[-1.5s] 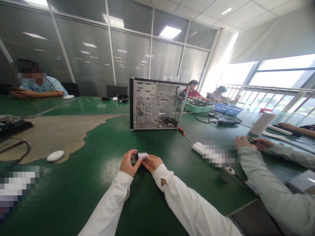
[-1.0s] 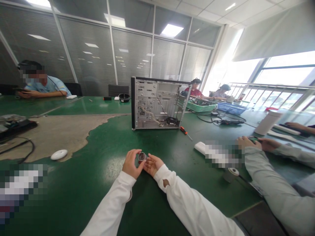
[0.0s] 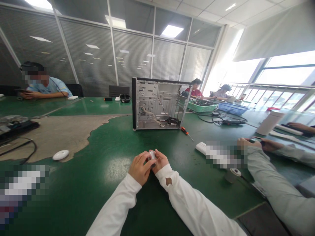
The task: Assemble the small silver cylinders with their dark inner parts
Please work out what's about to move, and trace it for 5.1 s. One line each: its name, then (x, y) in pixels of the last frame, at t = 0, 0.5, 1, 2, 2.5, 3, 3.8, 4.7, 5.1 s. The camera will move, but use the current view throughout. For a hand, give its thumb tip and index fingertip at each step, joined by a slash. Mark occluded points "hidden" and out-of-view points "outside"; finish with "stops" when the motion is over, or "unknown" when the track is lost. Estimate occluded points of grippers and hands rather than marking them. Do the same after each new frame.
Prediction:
small silver cylinder: (152, 156) (152, 156) (150, 161) (142, 154) (142, 154) (142, 153) (142, 158) stops
left hand: (150, 165)/(155, 161) (150, 164)/(155, 162) (150, 164)/(151, 157) (143, 156)/(138, 157) (140, 153)/(138, 157) (135, 150)/(142, 156) (139, 153)/(145, 158) (141, 165)/(142, 156) (142, 166)/(142, 157)
right hand: (155, 150)/(152, 151) (155, 151)/(152, 149) (152, 155)/(150, 155) (152, 156)/(152, 151) (148, 159)/(151, 151) (147, 163)/(147, 149) (148, 165)/(145, 155) stops

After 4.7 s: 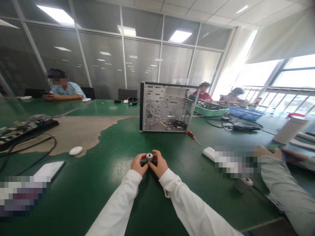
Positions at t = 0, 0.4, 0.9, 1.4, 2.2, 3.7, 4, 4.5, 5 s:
small silver cylinder: (149, 157) (149, 159) (147, 158) (148, 159) (140, 156) (147, 159) (148, 160) (157, 168) (247, 206)
left hand: (147, 164)/(148, 156) (147, 166)/(148, 157) (150, 164)/(150, 157) (151, 164)/(150, 156) (140, 162)/(139, 153) (140, 165)/(143, 155) (141, 165)/(145, 156) (145, 169)/(152, 157) (147, 167)/(152, 157)
right hand: (150, 164)/(152, 152) (151, 166)/(151, 154) (153, 162)/(149, 154) (157, 156)/(155, 153) (167, 158)/(163, 152) (166, 158)/(163, 153) (167, 158)/(163, 152) (156, 175)/(151, 163) (235, 203)/(245, 194)

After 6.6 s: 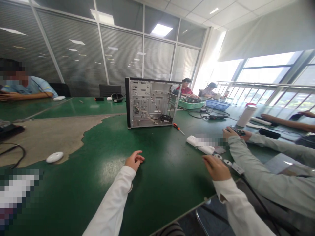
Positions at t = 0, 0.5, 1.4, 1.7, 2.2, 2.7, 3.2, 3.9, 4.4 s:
small silver cylinder: (218, 158) (218, 158) (216, 157) (179, 153) (139, 152) stops
small dark inner part: (203, 157) (227, 160) hidden hidden hidden hidden hidden hidden hidden
left hand: (138, 162)/(142, 153) (139, 162)/(142, 153) (139, 162)/(142, 153) (139, 162)/(142, 153) (139, 161)/(137, 149) (140, 159)/(139, 151) (142, 157)/(138, 150) (134, 149)/(135, 149) (134, 149)/(136, 150)
right hand: (205, 161)/(203, 157) (229, 161)/(229, 159) (213, 158)/(212, 153) (179, 155)/(177, 146) (142, 160)/(141, 145) (143, 157)/(138, 149) (142, 153)/(142, 146) (146, 148)/(144, 146) (143, 152)/(143, 150)

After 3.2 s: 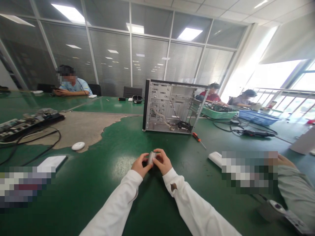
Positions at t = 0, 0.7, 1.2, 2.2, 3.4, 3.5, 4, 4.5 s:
left hand: (152, 164)/(149, 155) (145, 154)/(146, 154) (145, 153)/(148, 154) (146, 154)/(151, 155) (150, 157)/(151, 155) stops
right hand: (153, 160)/(154, 152) (158, 155)/(156, 153) (154, 159)/(154, 156) (154, 157)/(151, 161) (154, 158)/(154, 159) (154, 157)/(153, 160) (155, 155)/(153, 161) (156, 156)/(155, 158)

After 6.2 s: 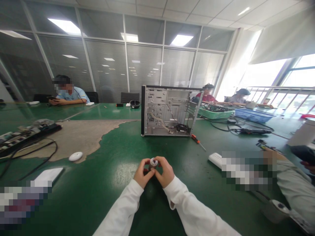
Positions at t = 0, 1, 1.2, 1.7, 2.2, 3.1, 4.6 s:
small silver cylinder: (154, 163) (151, 164) (149, 161) (147, 162) (151, 166) (152, 167) (145, 163)
left hand: (154, 170)/(152, 162) (150, 167)/(150, 160) (149, 166)/(148, 159) (150, 165)/(147, 159) (152, 170)/(151, 164) (153, 172)/(152, 165) (145, 166)/(143, 159)
right hand: (156, 171)/(154, 161) (155, 171)/(154, 157) (155, 173)/(154, 158) (155, 172)/(154, 160) (156, 167)/(153, 163) (156, 166)/(153, 165) (170, 156)/(169, 155)

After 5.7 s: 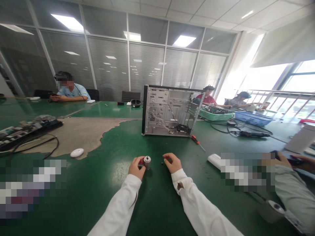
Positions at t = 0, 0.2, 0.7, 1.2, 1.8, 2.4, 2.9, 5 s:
small silver cylinder: (271, 211) (271, 211) (271, 211) (271, 211) (271, 211) (271, 211) (271, 211) (254, 193)
small silver cylinder: (147, 163) (152, 165) (171, 184) outside (270, 210) (271, 210) (271, 210) hidden
small dark inner part: (162, 163) (162, 163) (162, 163) (162, 163) (162, 163) (163, 162) (203, 175) hidden
left hand: (142, 167)/(145, 159) (145, 169)/(150, 163) (148, 171)/(152, 168) stops
right hand: (166, 160)/(163, 156) (157, 172)/(153, 160) (169, 192)/(166, 175) (272, 231)/(285, 224) (263, 208)/(268, 197) (170, 173)/(163, 162) (206, 181)/(201, 177) (253, 194)/(248, 182)

